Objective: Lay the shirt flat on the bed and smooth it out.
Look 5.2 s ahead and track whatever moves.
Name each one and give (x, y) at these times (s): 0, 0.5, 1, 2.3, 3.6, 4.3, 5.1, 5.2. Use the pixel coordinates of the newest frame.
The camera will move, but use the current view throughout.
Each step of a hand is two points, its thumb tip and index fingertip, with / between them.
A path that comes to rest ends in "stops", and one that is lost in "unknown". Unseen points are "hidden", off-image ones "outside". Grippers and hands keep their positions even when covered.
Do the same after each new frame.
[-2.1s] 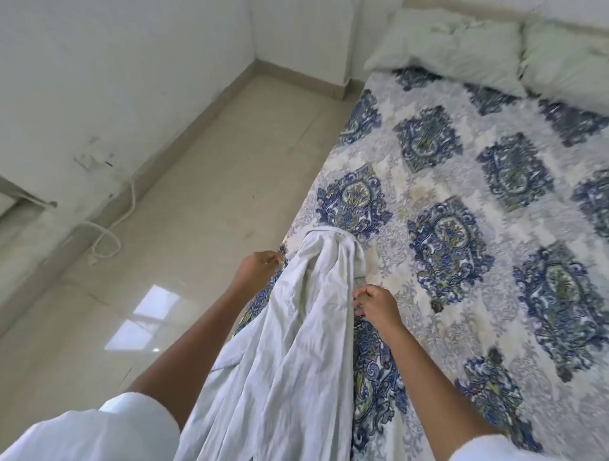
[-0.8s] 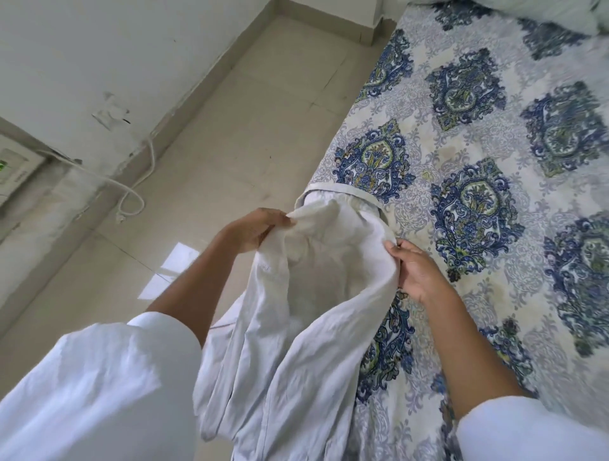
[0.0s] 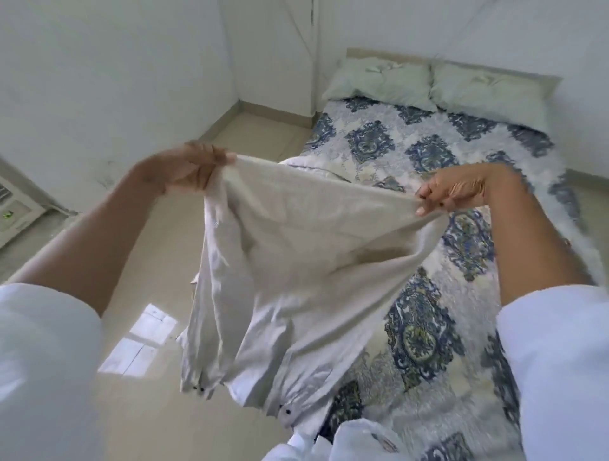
white long-sleeved shirt: (300, 290) (357, 383) (482, 390) (422, 275) (396, 266) (400, 256) (397, 273) (395, 272)
left hand: (238, 162)/(232, 167) (274, 269)/(289, 252) (411, 237)/(402, 228) (365, 171)/(365, 172) (345, 195)/(342, 197) (387, 193)/(381, 181) (385, 272)/(370, 259) (406, 299)/(398, 285)
right hand: (415, 219)/(413, 219) outside outside (510, 196)/(509, 196) (439, 220)/(436, 215) (426, 201)/(431, 196) (444, 298)/(455, 291) (423, 305)/(428, 294)

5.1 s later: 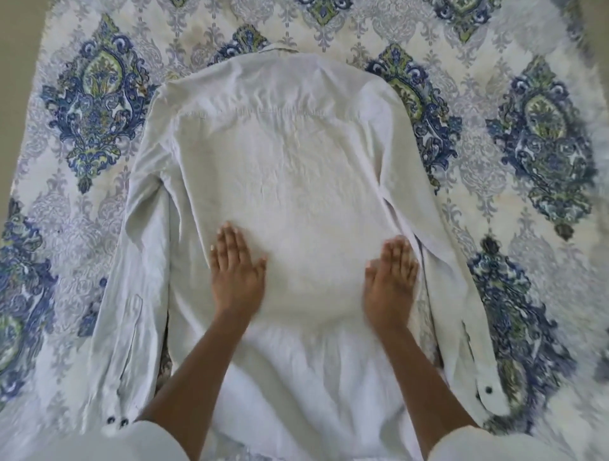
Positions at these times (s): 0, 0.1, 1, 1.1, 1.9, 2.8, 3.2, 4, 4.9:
white long-sleeved shirt: (295, 233) (292, 232) (294, 247) (293, 251) (308, 254) (307, 246) (308, 242) (299, 236) (304, 246)
left hand: (262, 254)/(235, 230) (308, 291)/(296, 261) (391, 340)/(381, 347) (364, 338)/(369, 349) (332, 401)/(347, 383) (402, 314)/(407, 285) (401, 295)/(401, 272) (363, 258)/(361, 223) (388, 396)/(390, 348)
right hand: (372, 265)/(389, 243) (339, 292)/(346, 264) (402, 355)/(387, 354) (390, 365)/(384, 358) (442, 404)/(443, 404) (451, 305)/(485, 283) (596, 249)/(594, 233) (424, 231)/(419, 231) (452, 394)/(451, 396)

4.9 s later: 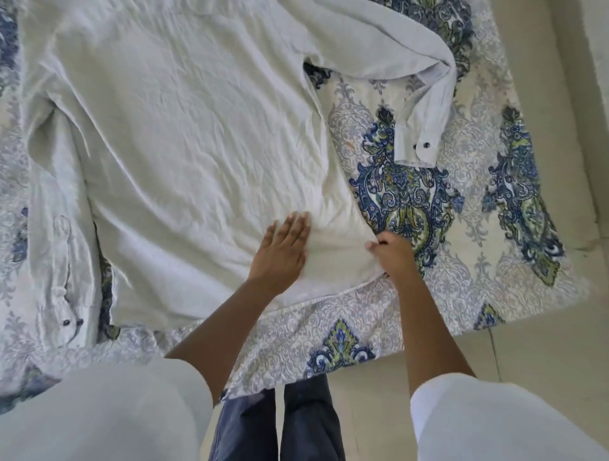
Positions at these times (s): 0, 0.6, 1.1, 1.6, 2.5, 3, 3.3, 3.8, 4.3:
white long-sleeved shirt: (205, 133) (196, 137) (195, 149) (161, 141) (170, 146) (165, 148) (173, 148) (175, 149) (199, 144)
left hand: (304, 248)/(308, 217) (168, 293)/(174, 280) (63, 301)/(26, 309) outside (104, 323)/(98, 321) (95, 335)/(102, 324) (101, 349)/(92, 323) (91, 268)/(90, 264) (114, 174)/(96, 150)
right hand: (366, 245)/(367, 248) (246, 279)/(238, 264) (148, 275)/(136, 255) (117, 244)/(106, 225) (172, 269)/(165, 273) (184, 282)/(174, 279) (187, 272)/(179, 271) (167, 221)/(160, 224) (132, 161)/(123, 140)

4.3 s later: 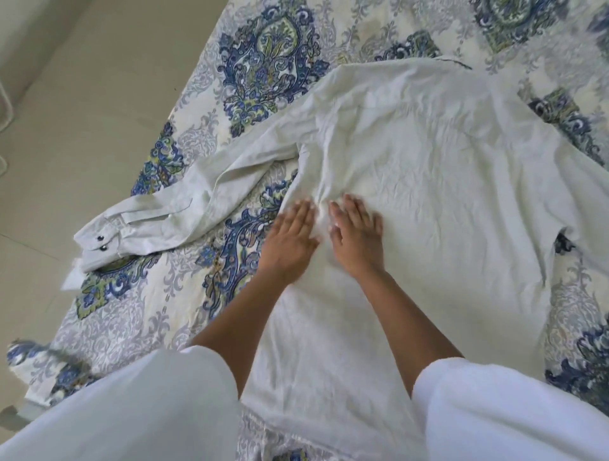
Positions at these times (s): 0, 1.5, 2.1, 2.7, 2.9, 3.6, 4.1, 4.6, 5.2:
white long-sleeved shirt: (414, 252) (391, 230) (391, 229) (396, 225) (388, 228) (405, 209) (407, 225) (406, 240) (405, 245)
left hand: (319, 233)/(314, 202) (299, 63)/(292, 69) (353, 65)/(343, 74) (355, 72)/(343, 81) (350, 64)/(344, 71) (430, 137)/(430, 109) (417, 179)/(420, 150) (399, 256)/(396, 224) (459, 284)/(460, 246)
right hand: (336, 226)/(336, 202) (396, 86)/(393, 68) (418, 67)/(411, 64) (443, 64)/(446, 53) (451, 105)/(457, 85) (463, 129)/(474, 110) (436, 189)/(444, 170) (446, 267)/(463, 248) (521, 307)/(532, 291)

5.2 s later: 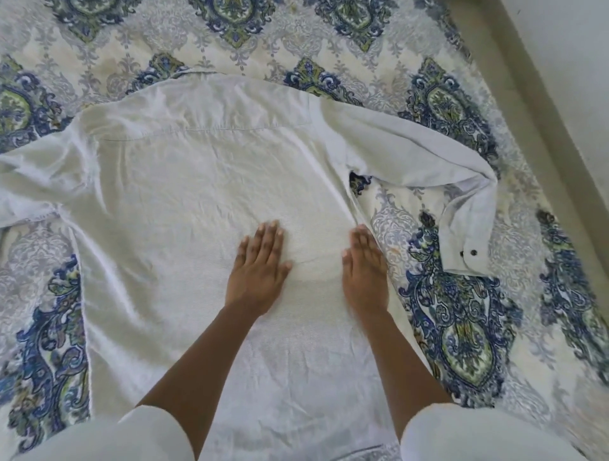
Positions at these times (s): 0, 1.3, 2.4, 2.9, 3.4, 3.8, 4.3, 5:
white long-sleeved shirt: (228, 252) (228, 244) (230, 267) (238, 262) (233, 271) (228, 270) (230, 270) (234, 257)
left hand: (289, 260)/(278, 226) (299, 193)/(290, 166) (317, 374)/(317, 333) (255, 424)/(262, 371) outside/(161, 429) outside (215, 409)/(200, 366) (170, 294)/(139, 265)
right hand: (348, 250)/(357, 229) (314, 199)/(325, 180) (401, 372)/(411, 348) (418, 372)/(427, 367) (299, 413)/(309, 376) (257, 435)/(263, 403) (229, 412)/(233, 370) (247, 274)/(254, 244)

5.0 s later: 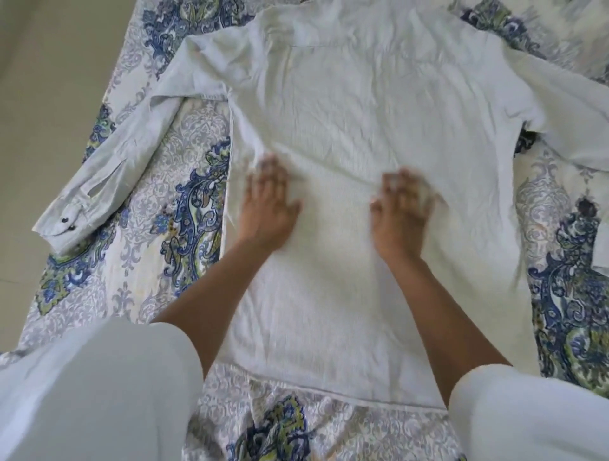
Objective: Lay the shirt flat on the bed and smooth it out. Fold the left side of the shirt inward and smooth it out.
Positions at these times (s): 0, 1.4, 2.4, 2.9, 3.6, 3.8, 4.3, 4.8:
white long-sleeved shirt: (366, 181) (377, 184) (385, 193) (379, 199) (379, 203) (375, 200) (378, 188) (375, 186)
left hand: (299, 196)/(281, 160) (281, 399)/(287, 391) (354, 392)/(354, 390) (328, 403)/(329, 395) (260, 378)/(253, 378) (251, 372)/(248, 371) (226, 343)/(222, 345) (214, 343)/(213, 344)
right hand: (373, 200)/(384, 176) (434, 415)/(426, 420) (397, 399)/(401, 408) (384, 411)/(386, 415) (432, 401)/(432, 400) (440, 399)/(440, 401) (498, 387)/(493, 393) (520, 390)/(507, 390)

